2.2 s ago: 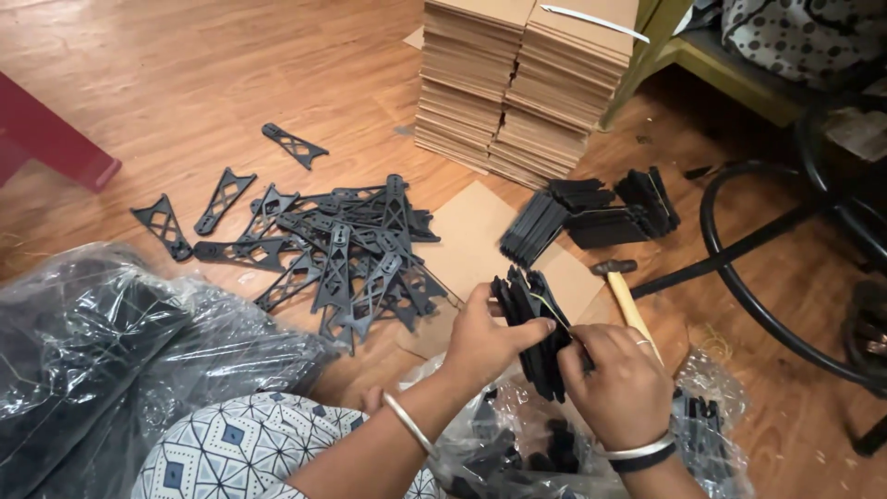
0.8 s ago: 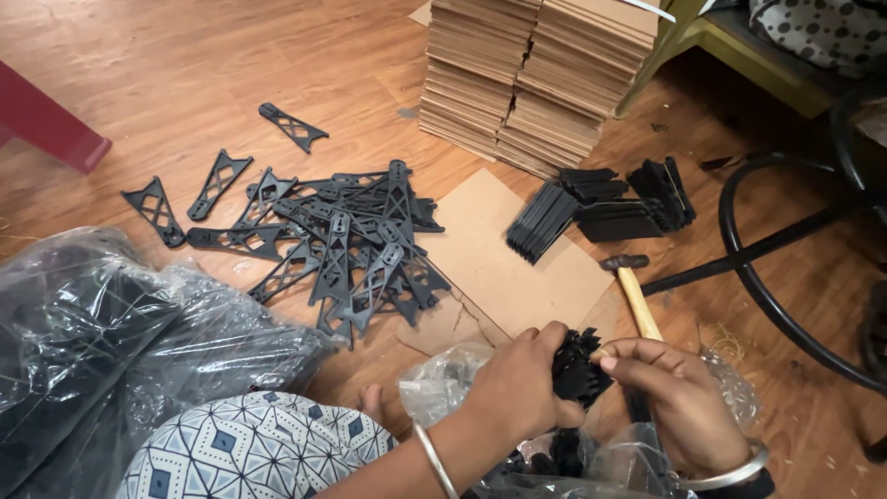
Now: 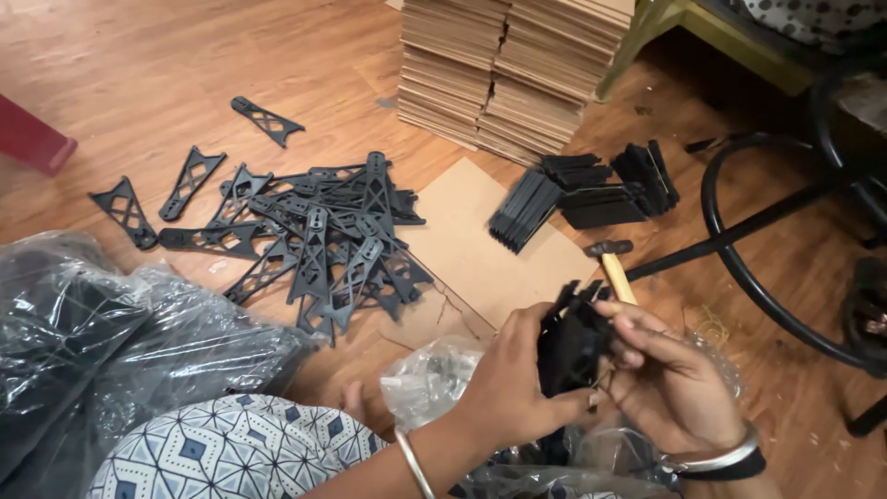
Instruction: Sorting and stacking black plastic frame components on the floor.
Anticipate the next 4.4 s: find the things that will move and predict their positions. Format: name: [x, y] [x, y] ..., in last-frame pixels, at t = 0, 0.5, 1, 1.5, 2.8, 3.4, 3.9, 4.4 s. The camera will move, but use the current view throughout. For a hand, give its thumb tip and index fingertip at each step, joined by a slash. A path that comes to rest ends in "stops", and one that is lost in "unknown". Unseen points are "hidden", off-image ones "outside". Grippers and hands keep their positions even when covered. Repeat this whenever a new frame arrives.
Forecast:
bundle of black plastic frames: [571, 344] [573, 345] [574, 339] [560, 353] [598, 361] [590, 365] [612, 347] [456, 245]
yellow rubber band: hidden hidden [621, 347] hidden hidden hidden [644, 363] hidden
left hand: [588, 401]/[548, 309] [569, 397]/[549, 318] [545, 390]/[548, 310] [532, 409]/[537, 325] [556, 418]/[564, 324] [553, 418]/[561, 334] [563, 392]/[560, 314] [443, 239]/[438, 220]
right hand: [631, 325]/[603, 308] [643, 333]/[622, 321] [631, 366]/[639, 328] [611, 356]/[604, 324] [636, 358]/[628, 349] [640, 342]/[627, 331] [707, 332]/[682, 307] [730, 322]/[730, 312]

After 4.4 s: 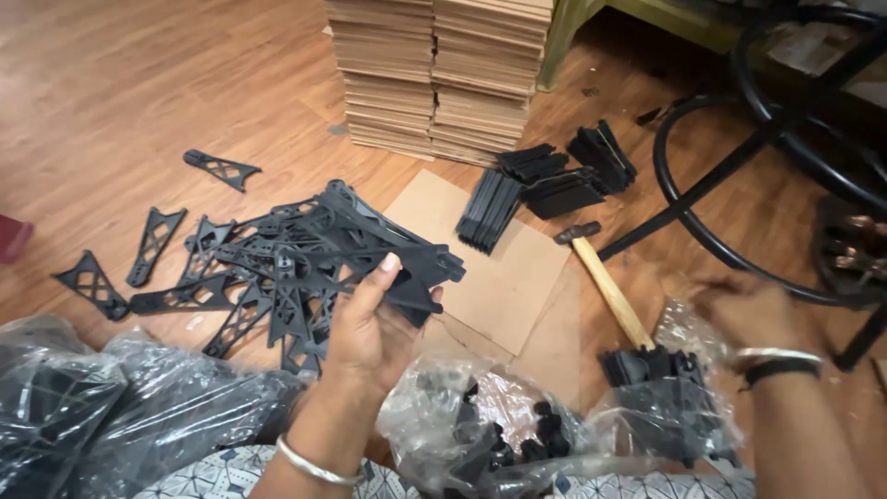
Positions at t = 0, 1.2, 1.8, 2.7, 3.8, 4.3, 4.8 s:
bundle of black plastic frames: [395, 270] [503, 319] [476, 320] stops
black plastic lattice frame: hidden [507, 289] [470, 323] [467, 384] [479, 374] [470, 371] [468, 377]
small black plastic end cap: hidden hidden hidden [503, 309] [490, 315] [480, 308] [477, 313]
left hand: [393, 261]/[387, 243] [489, 323]/[438, 323] [459, 283]/[464, 273] [474, 324]/[509, 340] [489, 328]/[485, 329] [480, 315]/[482, 320] [473, 311]/[471, 306]
right hand: [694, 291]/[694, 280] [501, 323]/[522, 300] [470, 388]/[482, 358] [529, 304]/[515, 282] [495, 309]/[490, 304] [501, 318]/[491, 314] [494, 334]/[484, 327]

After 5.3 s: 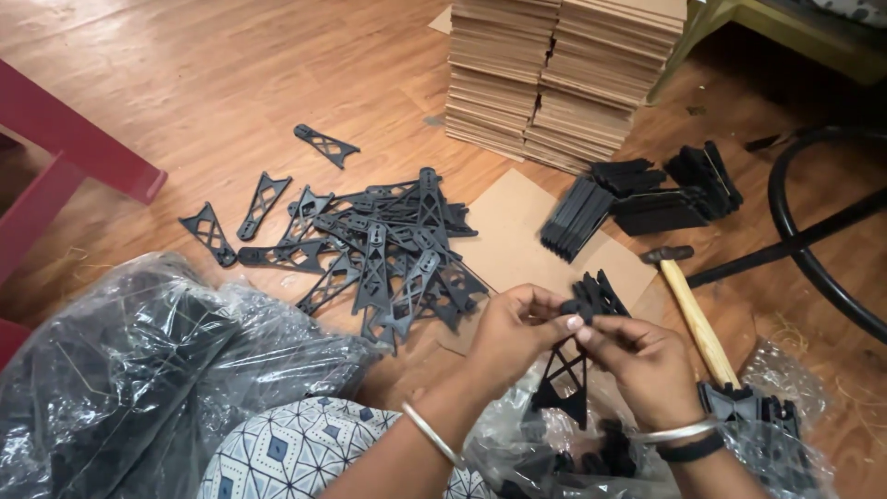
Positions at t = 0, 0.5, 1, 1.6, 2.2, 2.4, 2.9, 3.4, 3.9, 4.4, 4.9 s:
black plastic lattice frame: [565, 369] [560, 373] [363, 242] [343, 256] stops
black plastic lattice frame: hidden hidden hidden [603, 302] [528, 331] [545, 353] [546, 364] [524, 387] [527, 383] [533, 368] [387, 243]
small black plastic end cap: [577, 310] [567, 307] [444, 281] [318, 255] [318, 255] [318, 255] [318, 255] [318, 255] [318, 255] [318, 255] hidden
small black plastic end cap: hidden hidden hidden hidden [624, 301] [622, 297] [585, 306] [579, 323] [567, 323] [555, 295] hidden
left hand: [575, 321]/[566, 310] [560, 316]/[558, 313] [414, 205]/[376, 216] [473, 242]/[442, 238] [549, 303]/[556, 286] [566, 319]/[577, 317] [580, 328]/[581, 324] [574, 331]/[568, 324] [570, 331]/[557, 330] [551, 305]/[543, 303] [487, 250]/[455, 241]
right hand: [587, 335]/[583, 323] [572, 327]/[578, 318] [532, 399]/[521, 371] [602, 331]/[628, 328] [624, 307]/[624, 298] [623, 307]/[622, 270] [601, 308]/[593, 289] [594, 326]/[582, 305] [578, 328]/[579, 308] [565, 318]/[565, 317] [603, 335]/[635, 317]

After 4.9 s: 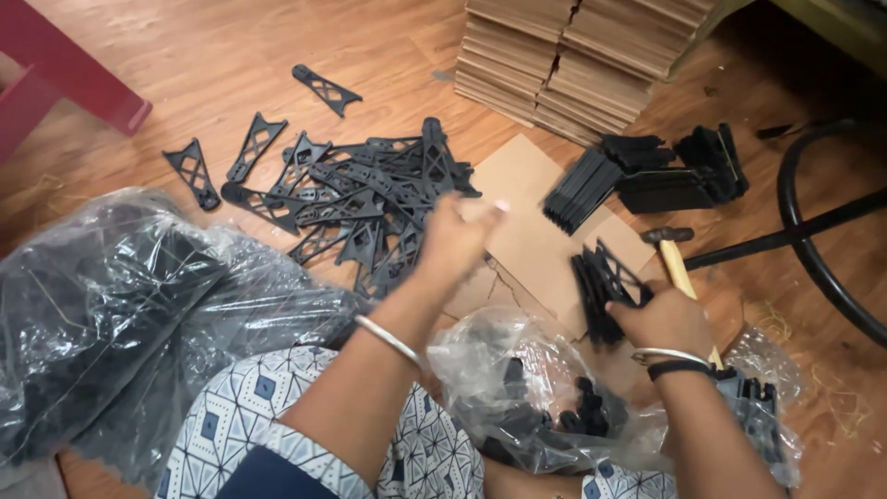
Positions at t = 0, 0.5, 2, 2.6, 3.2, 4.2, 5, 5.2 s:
black plastic lattice frame: [621, 274] [497, 252] [545, 329] [550, 337] [548, 331] [553, 316] [527, 273] [447, 227]
small black plastic end cap: hidden hidden [591, 273] [589, 283] [584, 296] [583, 266] [515, 218] hidden
left hand: [503, 209]/[469, 199] [501, 198]/[510, 208] [570, 255]/[590, 297] [575, 267]/[580, 294] [578, 306]/[575, 299] [569, 274]/[571, 273] [505, 230]/[507, 227] [436, 173]/[386, 178]
right hand: [608, 308]/[641, 294] [555, 423]/[540, 382] [614, 279]/[605, 255] [604, 284]/[588, 267] [592, 298]/[584, 282] [594, 282]/[580, 277] [602, 281]/[619, 272] [604, 320]/[638, 315]

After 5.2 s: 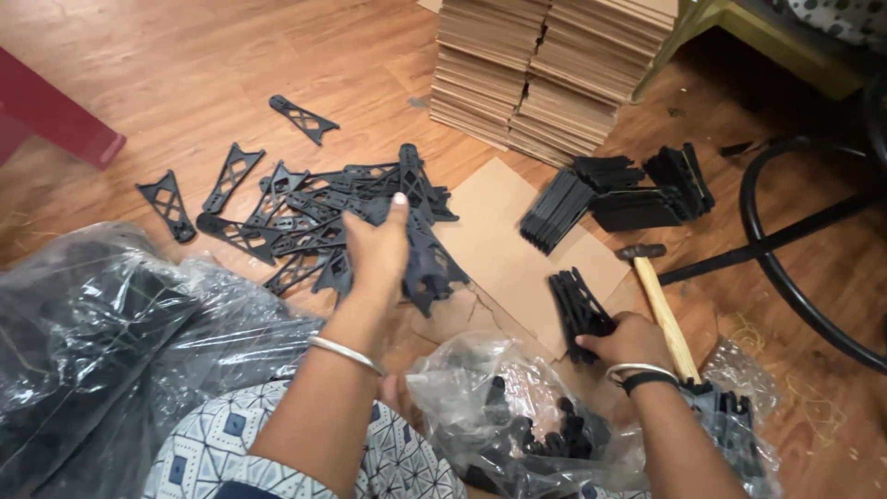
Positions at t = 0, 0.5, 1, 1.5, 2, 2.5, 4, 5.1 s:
black plastic lattice frame: [419, 261] [400, 246] [400, 246] [400, 246] [400, 246] [400, 246] [400, 246] hidden
black plastic lattice frame: [590, 308] [513, 298] [488, 309] [504, 351] [514, 357] [514, 361] [525, 346] [415, 248]
small black plastic end cap: hidden hidden [505, 382] [551, 287] [547, 300] [553, 306] [549, 288] [401, 208]
left hand: [407, 207]/[359, 213] [522, 264]/[519, 264] [505, 254]/[517, 260] [544, 319]/[548, 322] [545, 320]/[544, 304] [549, 308]/[546, 311] [537, 293]/[533, 294] [524, 269]/[508, 257]
right hand: [578, 343]/[611, 335] [516, 364]/[533, 338] [522, 400]/[515, 385] [567, 292]/[556, 270] [565, 303]/[550, 283] [564, 302]/[553, 290] [548, 302]/[545, 307] [512, 365]/[525, 331]

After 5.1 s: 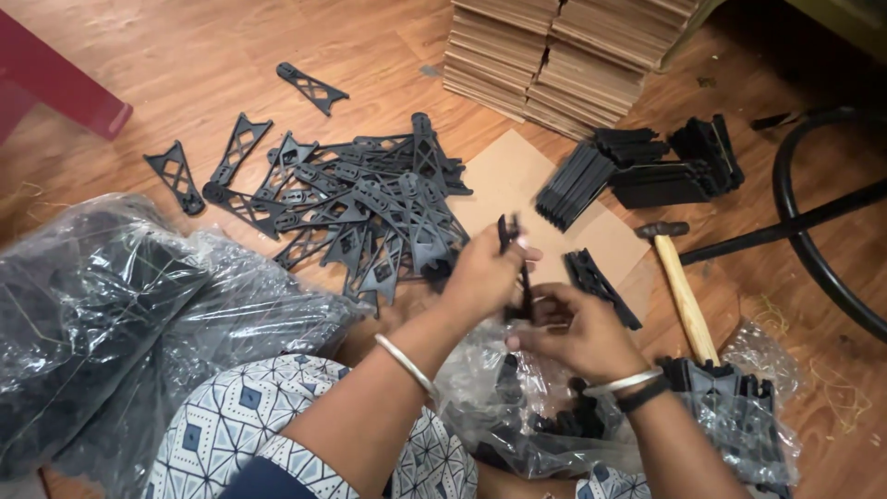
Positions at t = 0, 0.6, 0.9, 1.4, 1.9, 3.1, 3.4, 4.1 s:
black plastic lattice frame: [516, 270] [493, 278] [499, 286] [514, 325] [515, 304] [535, 321] [532, 328] [526, 334]
small black plastic end cap: hidden [517, 345] [600, 270] [568, 266] [575, 270] [582, 260] [572, 264] [565, 280]
left hand: [530, 245]/[513, 233] [486, 200]/[512, 229] [492, 208]/[520, 240] [530, 255]/[555, 282] [510, 239]/[534, 249] [558, 275]/[570, 285] [558, 274]/[564, 284] [550, 281]/[553, 284]
right hand: [516, 344]/[530, 309] [523, 359]/[530, 348] [610, 278]/[606, 266] [571, 275]/[572, 255] [578, 276]/[569, 251] [603, 265]/[603, 236] [588, 268]/[588, 244] [580, 282]/[572, 261]

